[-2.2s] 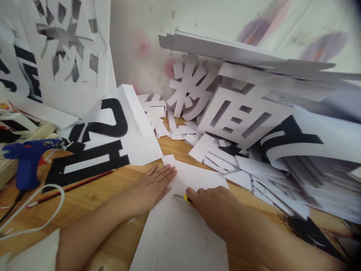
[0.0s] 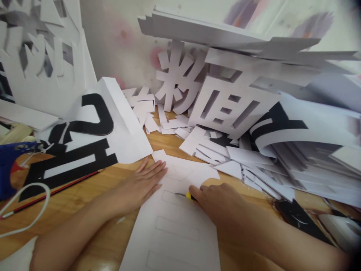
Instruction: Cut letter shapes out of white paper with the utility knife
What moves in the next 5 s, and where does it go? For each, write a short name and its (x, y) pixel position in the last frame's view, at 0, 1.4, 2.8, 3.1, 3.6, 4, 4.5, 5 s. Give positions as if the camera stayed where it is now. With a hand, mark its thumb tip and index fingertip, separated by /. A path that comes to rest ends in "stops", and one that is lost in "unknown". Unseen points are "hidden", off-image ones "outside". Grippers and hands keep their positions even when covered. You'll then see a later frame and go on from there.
yellow and black utility knife: (193, 197) (202, 200) (215, 204) (216, 205) (216, 204) (211, 202) (186, 195) (182, 194)
right hand: (216, 210)/(201, 202) (223, 210)/(210, 207) (241, 212)/(220, 206) (245, 213)/(220, 205) (244, 215)/(223, 208) (212, 204)/(217, 210) (187, 196)/(191, 198) (191, 194)/(189, 199)

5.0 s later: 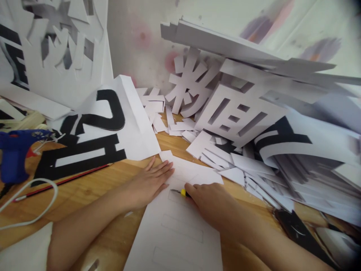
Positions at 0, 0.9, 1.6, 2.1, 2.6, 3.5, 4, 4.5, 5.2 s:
yellow and black utility knife: (188, 194) (185, 192) (196, 198) (203, 201) (210, 205) (218, 207) (226, 207) (197, 197) (188, 196)
right hand: (196, 195)/(194, 199) (198, 194)/(195, 199) (211, 202)/(205, 204) (216, 204)/(211, 205) (224, 207)/(216, 207) (249, 223)/(227, 215) (228, 207)/(228, 212) (197, 198)/(199, 203) (192, 197)/(193, 201)

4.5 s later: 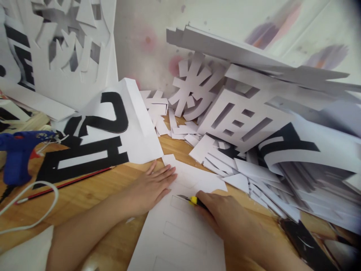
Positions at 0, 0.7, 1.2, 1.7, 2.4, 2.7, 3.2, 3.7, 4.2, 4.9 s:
yellow and black utility knife: (200, 203) (191, 202) (190, 201) (197, 204) (218, 214) (223, 216) (236, 215) (194, 201) (189, 200) (198, 204)
right hand: (200, 204)/(202, 210) (194, 203)/(195, 207) (200, 201)/(200, 207) (216, 208)/(207, 211) (240, 224)/(226, 219) (247, 227)/(229, 221) (228, 214)/(222, 214) (193, 203)/(198, 207) (196, 200)/(197, 206) (205, 205)/(207, 210)

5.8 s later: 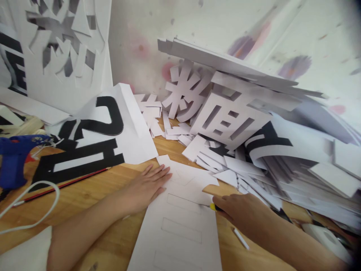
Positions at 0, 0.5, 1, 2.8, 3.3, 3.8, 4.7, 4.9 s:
yellow and black utility knife: (217, 208) (223, 220) (224, 212) hidden (193, 233) (215, 225) stops
white sheet with pencilled character outline: (179, 223) (180, 220) (175, 211) (172, 200) (169, 206) (172, 213) (175, 208) (175, 208)
left hand: (166, 188)/(172, 175) (164, 185)/(168, 171) (157, 177)/(163, 169) (140, 166)/(152, 157) (148, 230)/(151, 195) (149, 232)/(157, 205) (148, 230)/(156, 202) (144, 225)/(155, 202)
right hand: (223, 207)/(224, 212) (216, 221)/(213, 212) (211, 199)/(210, 206) unknown

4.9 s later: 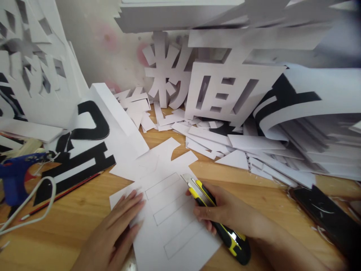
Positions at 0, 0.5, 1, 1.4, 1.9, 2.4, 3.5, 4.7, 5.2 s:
yellow and black utility knife: (215, 217) (216, 217) (216, 217) (216, 217) (216, 217) (216, 216) (209, 221) (156, 207) (150, 204)
left hand: (136, 226)/(145, 201) (141, 236)/(144, 201) (143, 240)/(142, 202) (143, 240)/(142, 202) (143, 239)/(142, 201) (144, 239)/(142, 201) (143, 238)/(142, 201) (143, 238)/(143, 200) (140, 237)/(141, 200)
right hand: (193, 211)/(195, 202) (192, 211)/(195, 201) (192, 211)/(196, 201) (192, 210)/(196, 201) (193, 210)/(196, 201) (192, 210)/(195, 201) (193, 200)/(191, 203) (166, 219)/(153, 203) (158, 230)/(146, 193)

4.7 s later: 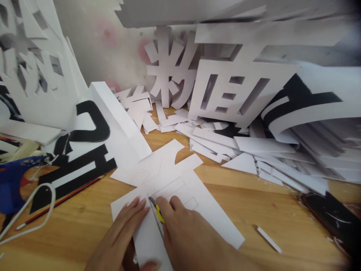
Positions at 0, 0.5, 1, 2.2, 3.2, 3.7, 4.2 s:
yellow and black utility knife: (160, 215) (154, 212) (150, 207) (155, 212) (154, 213) (150, 208) (152, 211)
right hand: (172, 229)/(157, 210) (163, 241)/(150, 199) (157, 235)/(150, 200) (166, 238)/(155, 204) (161, 240)/(154, 198) (156, 234)/(146, 202) (158, 240)/(147, 205)

